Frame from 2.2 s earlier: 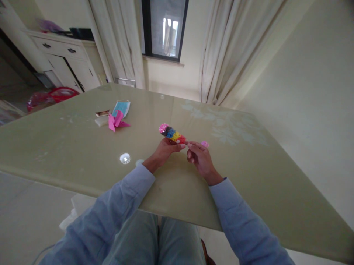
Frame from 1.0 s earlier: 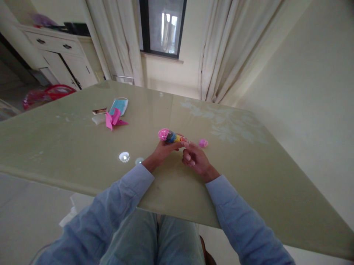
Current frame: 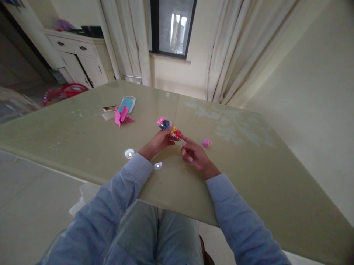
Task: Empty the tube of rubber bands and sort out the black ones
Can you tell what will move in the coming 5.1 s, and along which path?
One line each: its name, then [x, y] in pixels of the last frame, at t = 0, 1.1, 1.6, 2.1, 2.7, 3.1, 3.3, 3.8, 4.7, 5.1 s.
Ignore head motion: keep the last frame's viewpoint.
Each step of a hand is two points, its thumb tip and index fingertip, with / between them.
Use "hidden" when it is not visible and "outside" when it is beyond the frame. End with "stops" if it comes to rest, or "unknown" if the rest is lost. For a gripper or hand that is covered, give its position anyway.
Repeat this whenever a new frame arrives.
left hand: [173, 122]/[177, 133] [176, 123]/[177, 133] [177, 123]/[177, 133] [175, 121]/[175, 131] [174, 120]/[172, 130] [176, 121]/[174, 131] [177, 122]/[177, 130] [181, 126]/[179, 132] stops
right hand: [183, 145]/[177, 136] [179, 143]/[177, 139] [182, 140]/[179, 143] [185, 138]/[181, 140] [187, 145]/[183, 146] [186, 141]/[182, 139] [182, 143]/[178, 136] [183, 143]/[178, 136] [185, 137]/[187, 142] [184, 138]/[187, 143]

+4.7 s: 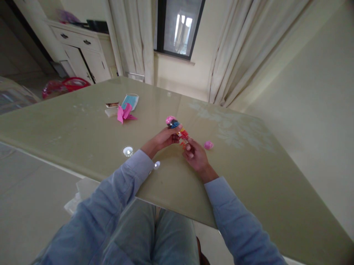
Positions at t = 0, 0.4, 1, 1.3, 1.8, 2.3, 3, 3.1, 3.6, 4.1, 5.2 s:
clear rubber band tube with pink end: [176, 127] [178, 127] [158, 121] [145, 118] [140, 114] [144, 117] [143, 117] [142, 118] [143, 119] [144, 119] [148, 119]
bunch of red rubber bands: hidden hidden [169, 133] [152, 136] [145, 137] stops
left hand: [183, 125]/[182, 132] [185, 127]/[182, 134] [168, 119]/[164, 127] [155, 119]/[150, 127] [151, 116]/[145, 125] [152, 115]/[151, 123] [150, 114]/[149, 124] [150, 113]/[148, 124] [151, 113]/[150, 123] [154, 120]/[148, 126] [156, 117]/[156, 124]
right hand: [188, 138]/[189, 142] [187, 139]/[189, 144] [173, 136]/[176, 141] [161, 135]/[160, 139] [153, 133]/[152, 133] [149, 131]/[150, 129] [150, 129]/[150, 129] [149, 129]/[149, 129] [153, 130]/[154, 130] [158, 134]/[159, 131] [156, 133]/[152, 126]

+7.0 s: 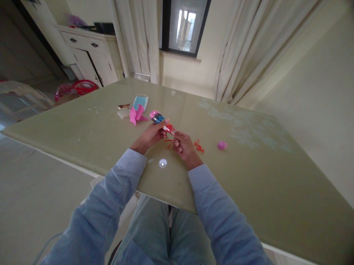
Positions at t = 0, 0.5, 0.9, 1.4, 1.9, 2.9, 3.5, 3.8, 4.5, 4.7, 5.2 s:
clear rubber band tube with pink end: [161, 121] [156, 117] [151, 115] [166, 124] [163, 120] [170, 130] [175, 126] [176, 120] [170, 118] [170, 120] [171, 122]
left hand: [170, 120]/[167, 127] [167, 118]/[161, 125] [163, 116]/[160, 118] [173, 128]/[166, 127] [171, 122]/[166, 122] [175, 133]/[172, 131] [178, 132]/[177, 126] [176, 127]/[177, 128] [171, 123]/[173, 122] [171, 123]/[174, 123] [172, 125]/[175, 125]
right hand: [172, 131]/[172, 134] [172, 132]/[172, 134] [174, 134]/[172, 133] [174, 135]/[173, 132] [175, 135]/[174, 133] [171, 135]/[176, 113] [174, 129]/[181, 111] [177, 121]/[189, 100] [175, 115]/[178, 94] [175, 115]/[175, 96] [175, 114]/[173, 99]

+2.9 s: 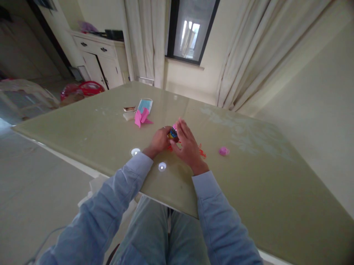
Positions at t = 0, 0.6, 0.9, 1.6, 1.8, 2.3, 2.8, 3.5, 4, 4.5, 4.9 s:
clear rubber band tube with pink end: [174, 134] [179, 130] [180, 124] [175, 123] [174, 124] [175, 126] [174, 123] [170, 119] [172, 123] [173, 126] [176, 123]
bunch of yellow rubber bands: hidden [174, 134] [175, 128] [176, 128] [176, 130] [176, 131] [173, 129] [170, 125] [172, 129] [172, 132] [174, 128]
left hand: [178, 136]/[175, 134] [181, 136]/[180, 130] [180, 131]/[181, 132] [175, 127]/[177, 126] [175, 127]/[177, 127] [176, 129]/[178, 129] [173, 127]/[176, 126] [169, 124]/[171, 124] [170, 124]/[176, 127] [170, 126]/[175, 129] [165, 115]/[175, 125]
right hand: [174, 139]/[181, 118] [178, 133]/[185, 116] [181, 126]/[193, 106] [180, 120]/[183, 100] [179, 119]/[180, 102] [180, 118]/[178, 104] [179, 118]/[187, 103] [174, 128]/[186, 106] [177, 120]/[177, 105] [175, 122]/[177, 105] [174, 123]/[176, 116]

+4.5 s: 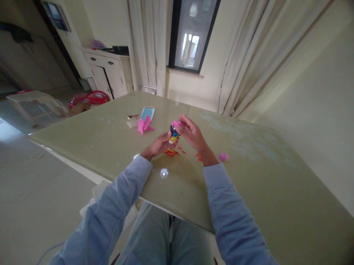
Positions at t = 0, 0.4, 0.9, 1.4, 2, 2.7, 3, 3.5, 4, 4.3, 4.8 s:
left hand: [171, 133]/[177, 136] [167, 123]/[177, 132] [173, 132]/[177, 131] [176, 134]/[175, 129] [173, 134]/[172, 130] [178, 143]/[177, 138] [176, 140]/[175, 137] [173, 135]/[172, 133] [176, 139]/[176, 136] [175, 138]/[175, 136] [174, 134]/[173, 134]
right hand: [176, 129]/[178, 114] [175, 130]/[178, 123] [175, 132]/[178, 127] [180, 125]/[181, 123] [180, 146]/[179, 140] [177, 154]/[173, 142] [175, 153]/[173, 141] [176, 152]/[175, 138] [173, 155]/[172, 141] [173, 155]/[171, 143] [174, 155]/[174, 140]

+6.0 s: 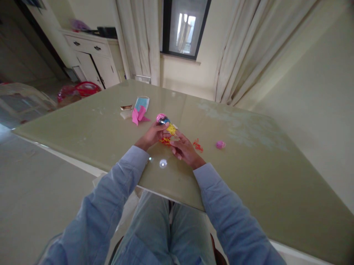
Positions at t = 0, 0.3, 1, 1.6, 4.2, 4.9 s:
bunch of yellow rubber bands: [172, 129] [171, 128] [172, 129] [173, 130] [168, 145] [168, 145]
left hand: [170, 125]/[168, 123] [169, 124]/[167, 122] [171, 125]/[167, 120] [170, 127]/[169, 124] [175, 130]/[175, 126] [175, 129]/[175, 126]
right hand: [170, 141]/[168, 131] [171, 141]/[170, 130] [177, 139]/[174, 134] [177, 140]/[171, 137] [171, 141]/[180, 124] [169, 141]/[172, 126]

